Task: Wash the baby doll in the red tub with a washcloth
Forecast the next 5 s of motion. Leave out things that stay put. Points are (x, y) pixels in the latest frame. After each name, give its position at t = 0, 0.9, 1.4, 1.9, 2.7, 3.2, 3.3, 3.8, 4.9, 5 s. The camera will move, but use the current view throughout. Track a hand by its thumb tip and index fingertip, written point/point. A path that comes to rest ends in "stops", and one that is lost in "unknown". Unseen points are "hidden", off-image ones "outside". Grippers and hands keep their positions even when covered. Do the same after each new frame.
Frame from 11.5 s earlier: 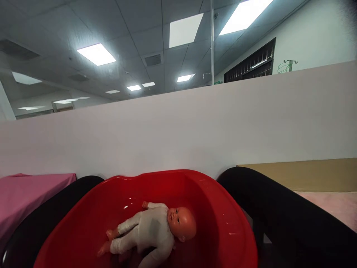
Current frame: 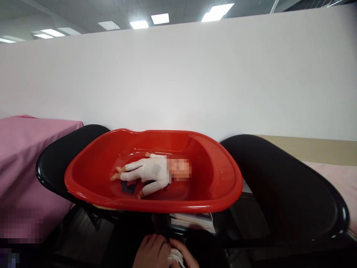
white patterned washcloth: (176, 258) (176, 246) (174, 243) (179, 252) (179, 261) (176, 263) (176, 264) (173, 265) stops

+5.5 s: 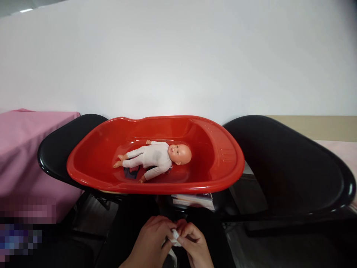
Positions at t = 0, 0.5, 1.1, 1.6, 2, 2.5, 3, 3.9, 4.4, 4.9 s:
white patterned washcloth: (174, 239) (171, 235) (173, 233) (174, 231) (175, 229) (176, 230) (172, 231) (176, 236) (167, 229) (169, 232)
left hand: (170, 240)/(173, 239) (168, 234)/(168, 233) (164, 225)/(171, 220) (164, 223)/(170, 222) (161, 223)/(166, 222) (156, 218)/(162, 210) (159, 222)/(165, 213) (160, 229)/(167, 229) unknown
right hand: (178, 237)/(182, 241) (178, 237)/(176, 224) (179, 227)/(180, 227) (178, 229)/(179, 226) (177, 227)/(172, 221) (181, 228)/(180, 226) (178, 228)/(175, 223) (178, 229)/(177, 216) (173, 232)/(170, 232) (174, 235)/(171, 237)

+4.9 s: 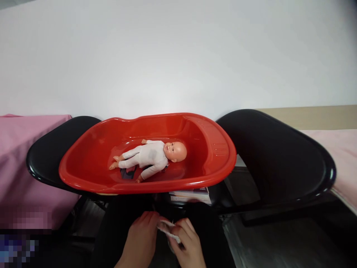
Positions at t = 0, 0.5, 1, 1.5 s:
white patterned washcloth: (167, 229) (166, 231) (170, 236) (169, 237)
left hand: (151, 224)/(160, 221) (149, 228)/(159, 216) (153, 227)/(161, 217) (155, 234)/(165, 226)
right hand: (172, 232)/(169, 234) (172, 235)/(168, 240) (170, 232)/(173, 241) (167, 237)/(170, 242)

